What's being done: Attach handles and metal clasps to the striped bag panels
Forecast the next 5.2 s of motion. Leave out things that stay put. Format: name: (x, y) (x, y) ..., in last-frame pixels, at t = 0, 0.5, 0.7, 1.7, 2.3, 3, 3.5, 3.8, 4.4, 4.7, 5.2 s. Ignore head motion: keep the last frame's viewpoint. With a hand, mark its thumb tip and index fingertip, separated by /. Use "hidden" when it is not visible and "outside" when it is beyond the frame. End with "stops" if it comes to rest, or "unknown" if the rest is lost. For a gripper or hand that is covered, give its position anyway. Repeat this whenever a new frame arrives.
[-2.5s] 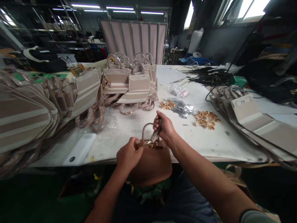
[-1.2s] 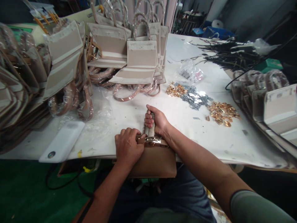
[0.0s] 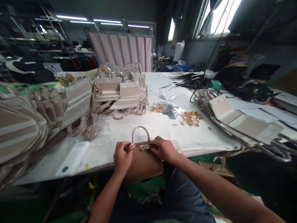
brown handbag panel with handles: (143, 162) (143, 182) (143, 190) (162, 213) (148, 159) (148, 158) (148, 159) (149, 161) (149, 156) (149, 154) (149, 152)
hand tool with taped handle: (155, 143) (171, 150) (175, 155) (193, 176) (165, 145) (164, 144) (150, 141) (150, 138) (150, 131) (138, 133) (139, 135)
left hand: (133, 143)/(131, 145) (120, 154)/(122, 151) (120, 161)/(127, 155) (147, 186)/(148, 180) (135, 148)/(137, 143) (145, 159)/(143, 151) (144, 157)/(143, 150) (144, 156)/(143, 149) (143, 154)/(145, 149) stops
right hand: (152, 150)/(149, 147) (160, 150)/(157, 148) (163, 154)/(160, 153) (181, 180)/(181, 178) (155, 130)/(156, 130) (147, 138)/(152, 140) (145, 145)/(144, 146) (147, 150)/(145, 149) (143, 114)/(148, 122) (132, 115)/(137, 122) (130, 119)/(135, 124)

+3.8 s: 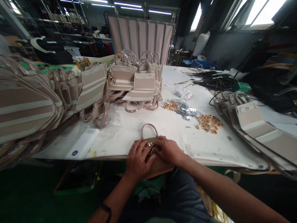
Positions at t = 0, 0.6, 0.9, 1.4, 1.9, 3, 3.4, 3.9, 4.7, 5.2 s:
brown handbag panel with handles: (157, 162) (158, 156) (158, 154) (159, 151) stops
hand tool with taped handle: (162, 138) (164, 131) (150, 130) (149, 132) (149, 132) (150, 132) (149, 132) (149, 133) (151, 132) (151, 131)
right hand: (157, 149)/(154, 148) (160, 110)/(163, 120) (146, 109)/(150, 118) (142, 113)/(146, 119) (141, 114)/(145, 120) (144, 114)/(149, 120) (143, 114)/(148, 120) (143, 114)/(148, 120) (145, 113)/(150, 120) (148, 110)/(152, 118)

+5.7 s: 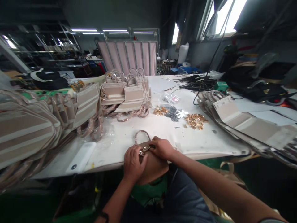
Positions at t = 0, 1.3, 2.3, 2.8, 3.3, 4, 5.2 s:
brown handbag panel with handles: (151, 163) (155, 160) (148, 185) (146, 212) outside (135, 191) (135, 190)
hand tool with taped handle: (152, 146) (179, 154) (171, 162) (156, 156) (150, 177) hidden hidden
left hand: (145, 154)/(141, 148) (147, 153)/(147, 143) (121, 153)/(138, 152) (137, 179)/(134, 178) (137, 190)/(135, 188) (137, 222)/(139, 210) (142, 205)/(138, 208)
right hand: (151, 149)/(148, 146) (167, 141)/(167, 141) (160, 140)/(162, 142) (144, 155)/(155, 163) (139, 180)/(138, 181) (141, 188)/(143, 191) unknown

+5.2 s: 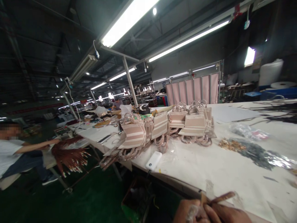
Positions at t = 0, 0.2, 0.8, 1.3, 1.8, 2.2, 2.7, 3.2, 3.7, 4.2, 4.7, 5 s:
brown handbag panel with handles: (204, 203) (211, 220) outside outside (208, 200) (202, 202) (220, 207) (246, 207) (251, 219) (255, 216) (258, 213) (260, 212)
hand tool with taped handle: hidden hidden outside (237, 192) (238, 194) (240, 196) (242, 199) (280, 196) (247, 188) (236, 173) (218, 170) (218, 174)
left hand: (212, 222)/outside outside (216, 198)/(218, 202) (216, 191)/(214, 192) (200, 180)/(196, 178) (193, 179)/(191, 180) (182, 174)/(173, 159) (203, 194)/(204, 182) (211, 192)/(210, 192) (213, 190)/(212, 193) (213, 186)/(213, 191) (213, 187)/(213, 192)

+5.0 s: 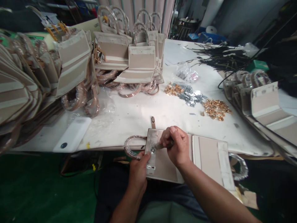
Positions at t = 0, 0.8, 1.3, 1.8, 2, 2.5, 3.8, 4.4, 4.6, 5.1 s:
brown handbag panel with handles: (187, 159) (178, 166) (181, 167) (186, 166) (186, 166) (190, 163) (187, 156) (184, 159) (184, 160) (182, 164)
hand tool with taped handle: (161, 144) (139, 156) (146, 153) (166, 153) (166, 137) (185, 145) (180, 142) hidden hidden hidden
small silver backing plate: (192, 114) (192, 114) (192, 114) (192, 114) (192, 114) (192, 114) (192, 114) (193, 112) (193, 114) (154, 132)
left hand: (152, 152)/(151, 152) (151, 154)/(150, 155) (151, 155)/(151, 155) (152, 156)/(150, 153) (152, 156)/(150, 154) (145, 160)/(138, 144) (152, 144)/(153, 132) (150, 145)/(151, 133) (151, 146)/(152, 133) (151, 148)/(152, 134)
right hand: (170, 127)/(167, 139) (122, 135)/(136, 144) (143, 140)/(153, 153) (158, 136)/(165, 148) (159, 140)/(160, 139) (159, 135)/(158, 135) (154, 142)/(156, 136) (196, 113)/(193, 112) (194, 114)/(192, 114) (157, 136)/(158, 138)

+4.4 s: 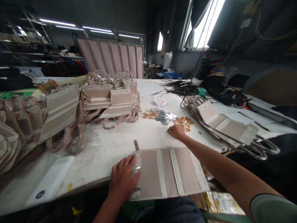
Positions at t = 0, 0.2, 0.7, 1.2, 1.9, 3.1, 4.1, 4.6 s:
hand tool with taped handle: hidden hidden hidden hidden hidden hidden (147, 153) (140, 153)
small silver backing plate: (168, 131) (169, 132) (138, 155) (137, 155) (137, 155) (138, 157) (139, 159) (138, 160)
left hand: (136, 169)/(137, 157) (137, 170)/(137, 157) (138, 171)/(137, 157) (138, 171)/(136, 157) (134, 157)/(133, 155) (138, 160)/(134, 163) (138, 162)/(133, 163) (138, 162)/(135, 163)
right hand: (170, 131)/(168, 131) (169, 132)/(168, 133) (141, 158)/(142, 159) (141, 157)/(141, 158) (142, 159)/(139, 159) (142, 159)/(140, 159) (148, 136)/(151, 146) (141, 136)/(144, 146)

